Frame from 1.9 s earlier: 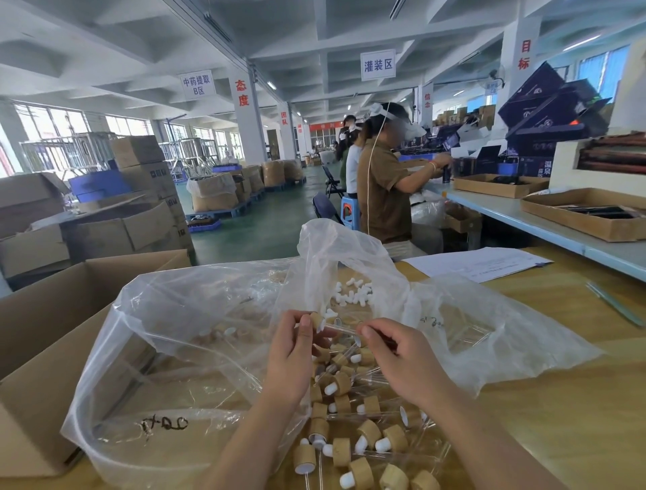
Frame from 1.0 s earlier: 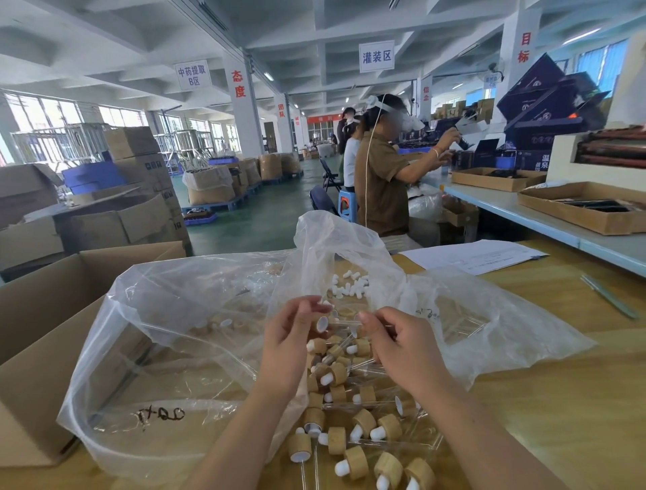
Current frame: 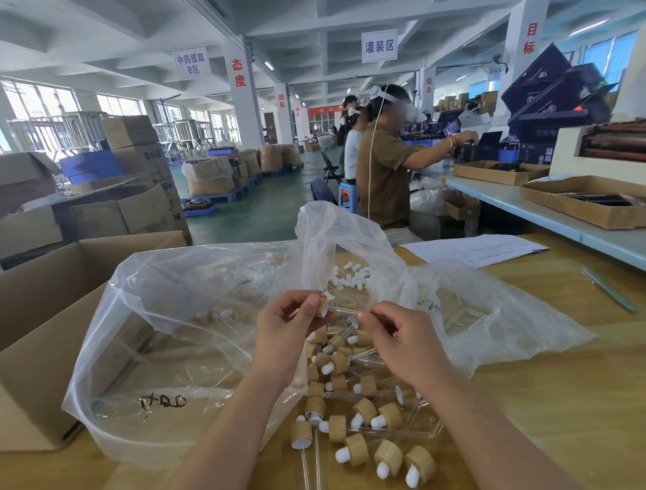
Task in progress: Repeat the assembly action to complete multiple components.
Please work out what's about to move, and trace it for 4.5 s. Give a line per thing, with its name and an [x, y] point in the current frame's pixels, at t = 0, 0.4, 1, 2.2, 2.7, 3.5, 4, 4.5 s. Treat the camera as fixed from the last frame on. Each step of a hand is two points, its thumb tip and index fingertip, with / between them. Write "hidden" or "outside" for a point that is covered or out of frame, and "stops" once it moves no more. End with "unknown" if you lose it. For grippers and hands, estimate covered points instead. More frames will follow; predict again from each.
wooden dropper collar: [321, 307] [330, 319] [339, 333] hidden hidden hidden hidden hidden
glass pipette with white bulb: [343, 311] [351, 316] [358, 334] hidden hidden hidden hidden hidden
small clear plastic bag: [485, 316] [485, 316] [488, 313] [456, 318] [491, 313] stops
left hand: [317, 298]/[324, 296] [334, 323]/[339, 308] [343, 336]/[346, 323] [214, 340]/[208, 310] [238, 331]/[235, 321] [252, 306]/[253, 319] [335, 296]/[336, 283] [340, 325]/[353, 316]
right hand: [359, 313]/[358, 324] [367, 312]/[364, 310] [413, 287]/[406, 282] [455, 248]/[465, 245] unknown

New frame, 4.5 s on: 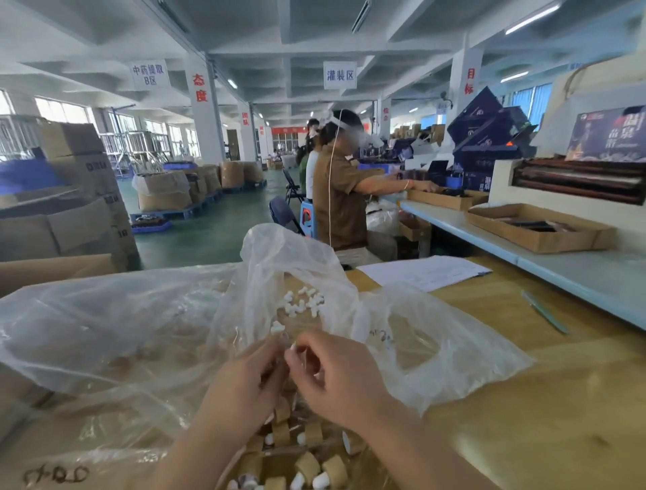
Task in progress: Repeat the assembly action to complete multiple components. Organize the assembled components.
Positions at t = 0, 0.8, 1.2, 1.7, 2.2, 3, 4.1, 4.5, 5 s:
white rubber bulb: [278, 330] [289, 343] [286, 343] stops
left hand: [285, 359]/[300, 349] [289, 349]/[291, 340] [287, 350]/[294, 335] [282, 347]/[292, 335] [282, 342]/[290, 345] [284, 347]/[284, 362] [278, 343]/[280, 371] [257, 354]/[282, 340] [268, 350]/[270, 323]
right hand: [283, 352]/[293, 352] [316, 329]/[310, 307] [296, 343]/[287, 323] [296, 344]/[289, 336] [302, 343]/[303, 350] [299, 349]/[317, 373] [291, 350]/[302, 370] [293, 348]/[305, 367] [294, 347]/[301, 361]

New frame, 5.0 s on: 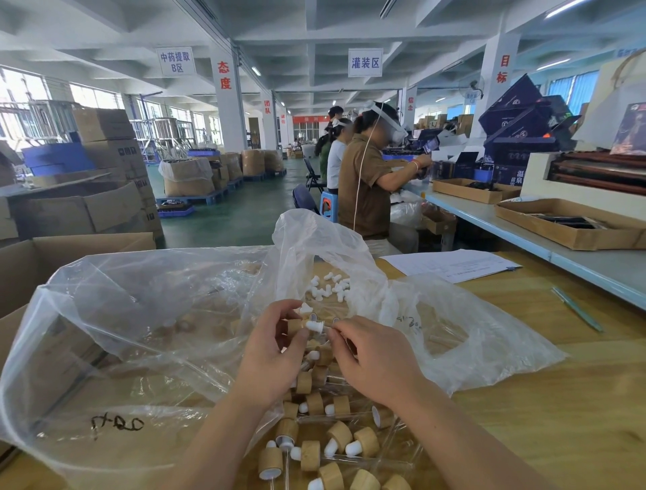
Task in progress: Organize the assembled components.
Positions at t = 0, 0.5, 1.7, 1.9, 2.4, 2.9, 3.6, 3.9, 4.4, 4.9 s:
wooden dropper collar: [295, 326] [299, 323] [289, 319] [292, 321] [275, 319] [279, 316] [302, 326] [301, 323] [314, 328] [306, 324]
white rubber bulb: [315, 326] [315, 322] [306, 323] [309, 315] [307, 318] [303, 323] [307, 327] [305, 327] [302, 328] [293, 323]
left hand: [302, 330]/[305, 304] [303, 318]/[302, 314] [290, 314]/[294, 306] [284, 311]/[293, 309] [268, 317]/[282, 308] [275, 305]/[287, 309] [292, 320]/[315, 315] [292, 319]/[308, 311] [308, 329]/[315, 315] [301, 321]/[307, 318]
right hand: [327, 329]/[333, 343] [328, 332]/[326, 328] [326, 337]/[312, 322] [330, 332]/[320, 323] [329, 332]/[320, 329] [325, 336]/[314, 330] [324, 339]/[310, 334] [324, 337]/[321, 329] [338, 321]/[358, 348] [333, 330]/[336, 328]

